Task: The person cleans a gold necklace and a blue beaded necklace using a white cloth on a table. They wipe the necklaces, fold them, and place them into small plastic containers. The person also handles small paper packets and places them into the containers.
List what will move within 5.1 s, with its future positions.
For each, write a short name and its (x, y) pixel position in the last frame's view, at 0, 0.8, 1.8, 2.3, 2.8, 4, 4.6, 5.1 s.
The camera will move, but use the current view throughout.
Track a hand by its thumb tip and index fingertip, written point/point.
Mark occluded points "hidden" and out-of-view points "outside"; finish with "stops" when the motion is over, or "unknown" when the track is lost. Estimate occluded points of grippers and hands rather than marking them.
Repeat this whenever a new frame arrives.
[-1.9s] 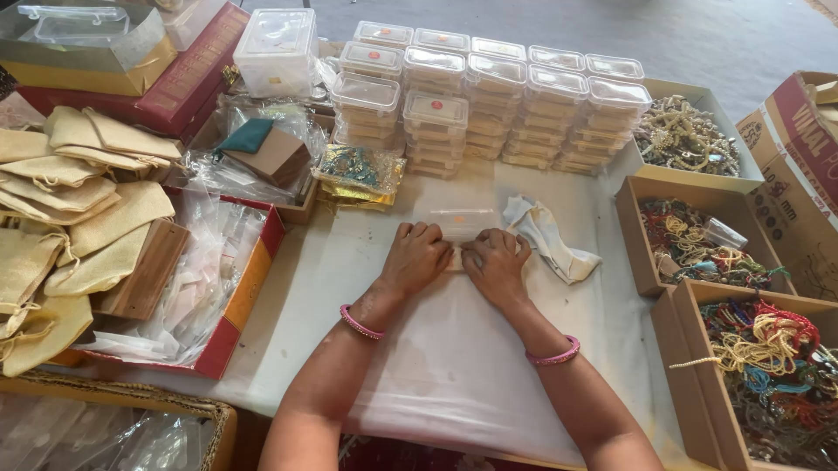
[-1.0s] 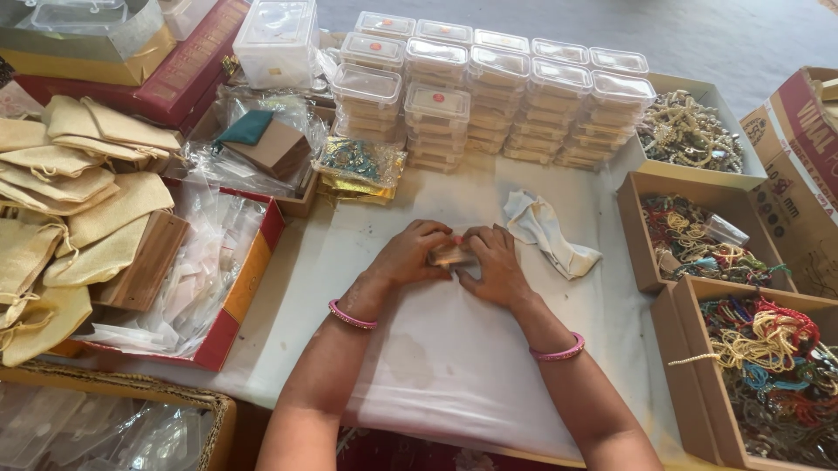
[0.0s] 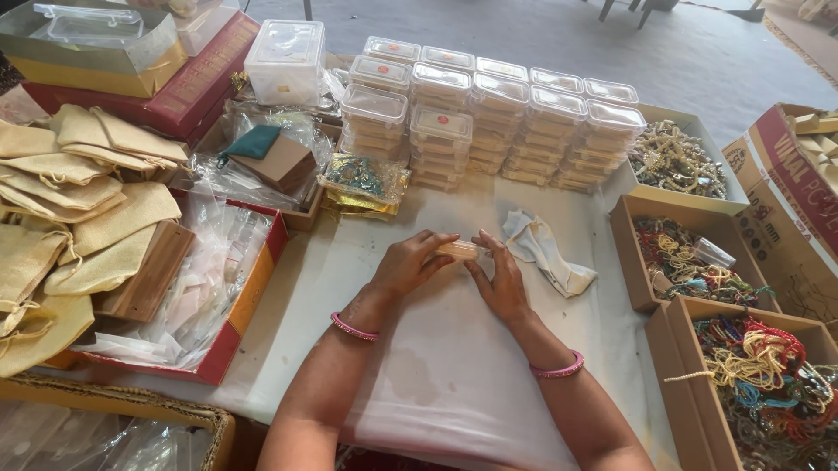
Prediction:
small clear plastic container with red sticker: (457, 250) (441, 106) stops
dark beaded necklace: hidden hidden hidden hidden (762, 394) (796, 364) (484, 281) (499, 284)
left hand: (451, 260)/(455, 234) (444, 249)/(441, 242) (439, 263)/(433, 261) (437, 263)/(433, 256) (441, 260)/(437, 253) (445, 264)/(444, 253) (456, 253)/(450, 247) (476, 286)/(475, 271)
right hand: (467, 264)/(483, 232) (454, 126)/(453, 108) (730, 283)/(755, 260) (719, 350)/(735, 312) (770, 383)/(771, 380) (811, 321)/(825, 313) (577, 245)/(591, 221) (539, 257)/(547, 249)

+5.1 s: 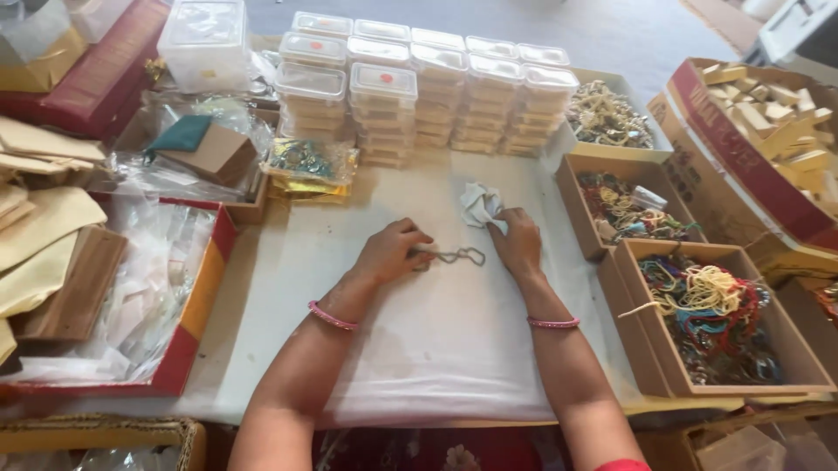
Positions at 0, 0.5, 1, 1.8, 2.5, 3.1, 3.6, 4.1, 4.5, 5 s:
white cloth: (484, 208) (487, 220) (486, 217) (459, 241) (407, 232) (406, 211) (476, 203) (429, 213) (389, 210) (464, 204)
dark beaded necklace: (453, 255) (457, 255) (454, 250) (403, 238) (411, 230) (397, 232) (413, 231) (396, 233) (438, 230) (414, 231)
left hand: (431, 260)/(428, 246) (439, 261)/(434, 254) (465, 215)/(461, 206) (364, 229)/(362, 226) (367, 229)/(363, 225) (367, 227)/(359, 224) (360, 229)/(352, 227) (359, 232)/(352, 225) (366, 236)/(357, 231) (367, 235)/(357, 230)
right hand: (488, 226)/(495, 217) (475, 225)/(491, 222) (478, 222)/(491, 222) (459, 255)/(450, 242) (397, 249)/(398, 219) (413, 225)/(408, 199) (467, 218)/(471, 197) (412, 236)/(430, 203) (408, 229)/(401, 211) (466, 219)/(467, 198)

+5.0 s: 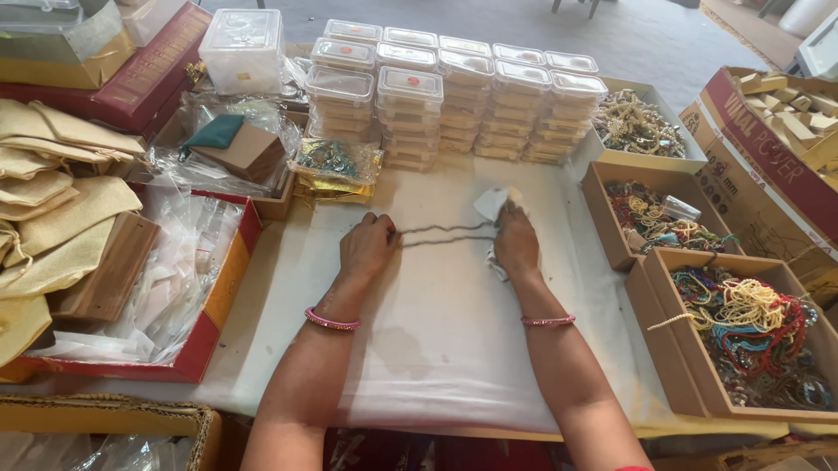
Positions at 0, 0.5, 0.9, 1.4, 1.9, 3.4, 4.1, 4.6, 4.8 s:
white cloth: (498, 209) (464, 212) (444, 204) (504, 208) (454, 209) (506, 216) (488, 222) (438, 239) (440, 236)
dark beaded necklace: (446, 234) (431, 239) (448, 237) (452, 237) (429, 239) (454, 236) (441, 237) (417, 240) (414, 237)
left hand: (399, 237)/(390, 231) (399, 240)/(392, 234) (406, 239)/(395, 233) (405, 238)/(397, 232) (406, 243)/(396, 234) (404, 234)/(395, 230) (396, 229)/(387, 228) (410, 236)/(415, 229) (416, 231)/(413, 226)
right hand: (499, 225)/(500, 204) (448, 237)/(462, 207) (462, 230)/(455, 205) (508, 226)/(503, 205) (445, 238)/(460, 210) (514, 219)/(508, 213) (497, 227)/(488, 218) (441, 246)/(434, 230) (446, 241)/(442, 232)

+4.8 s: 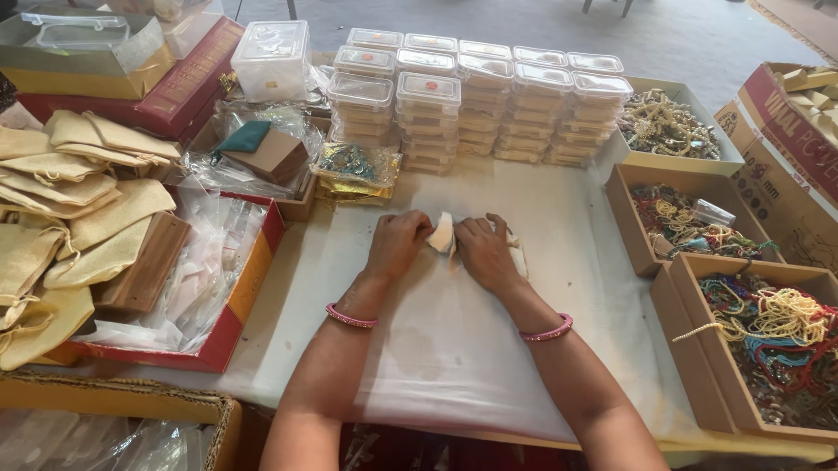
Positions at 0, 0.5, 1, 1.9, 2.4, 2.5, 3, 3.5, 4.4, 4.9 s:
white cloth: (454, 237) (458, 237) (488, 230) (480, 232) (509, 222) (505, 222) (483, 229) (489, 221) (521, 228) (464, 241)
dark beaded necklace: (428, 237) (423, 236) (443, 238) (445, 233) (451, 226) (446, 235) (452, 244) (449, 242) (460, 241) (406, 238)
left hand: (430, 231)/(427, 227) (428, 231)/(431, 223) (429, 231)/(421, 214) (448, 248)/(447, 223) (420, 211)/(418, 210) (414, 212)/(411, 201) (440, 231)/(438, 230) (441, 240)/(435, 215) (424, 236)/(417, 223) (409, 243)/(405, 225)
right hand: (461, 241)/(456, 232) (458, 241)/(453, 227) (485, 224)/(480, 212) (479, 232)/(473, 216) (508, 213)/(505, 201) (505, 215)/(499, 202) (486, 225)/(479, 212) (495, 231)/(489, 211) (526, 222)/(522, 210) (441, 254)/(435, 237)

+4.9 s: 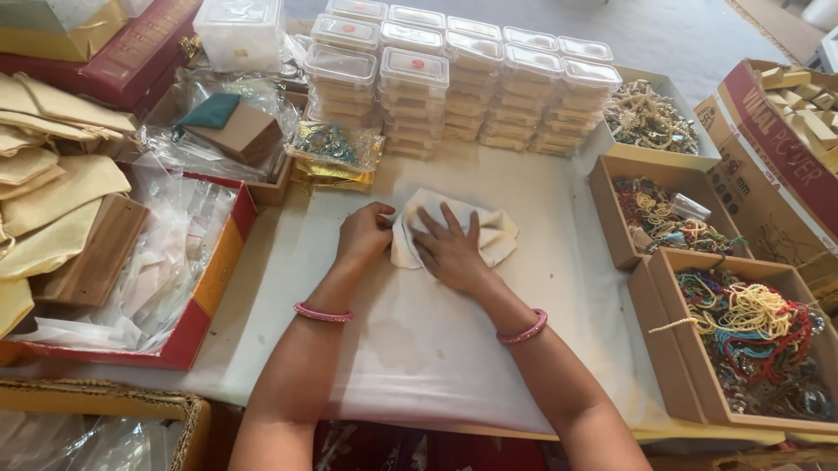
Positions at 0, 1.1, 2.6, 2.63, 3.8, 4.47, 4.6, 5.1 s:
white cloth: (453, 230) (558, 234) stops
dark beaded necklace: (392, 225) (415, 232) (421, 218) (420, 215) (431, 223) (426, 223) (427, 229) (414, 232)
left hand: (395, 230)/(391, 211) (414, 207)/(419, 191) (416, 218)/(412, 189) (417, 220)/(413, 192) (432, 231)/(430, 219) (422, 226)/(418, 216) (418, 223)/(414, 215) (218, 197)/(193, 172)
right hand: (428, 242)/(422, 225) (420, 244)/(422, 234) (433, 241)/(442, 234) (434, 242)/(442, 235) (442, 232)/(441, 225) (435, 233)/(429, 214) (432, 235)/(426, 218) (422, 234)/(418, 217)

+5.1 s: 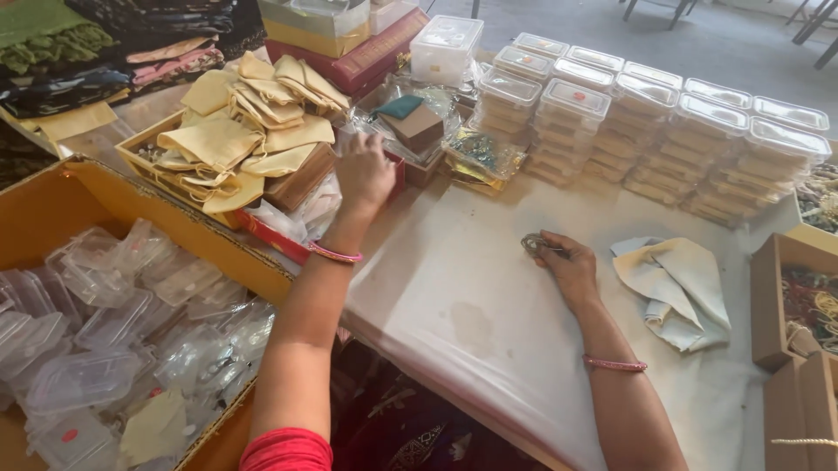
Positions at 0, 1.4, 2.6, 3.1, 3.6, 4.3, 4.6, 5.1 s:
dark beaded necklace: (533, 245) (547, 251) (560, 239) (540, 249) (536, 247) (553, 245) stops
small clear plastic bag: hidden (538, 239) (535, 238) (539, 245) (537, 246) (556, 242) stops
left hand: (391, 161)/(383, 138) (537, 238)/(551, 224) (541, 249)/(538, 234) (538, 259)/(541, 245) (534, 254)/(541, 241) (555, 236)/(552, 231) (555, 232)/(554, 233) (552, 232)/(554, 212)
right hand: (540, 248)/(542, 233) (552, 261)/(553, 242) (566, 250)/(577, 241) (549, 262)/(539, 246) (549, 269)/(534, 250) (566, 248)/(570, 241) (553, 251)/(571, 240) (564, 248)/(581, 229)

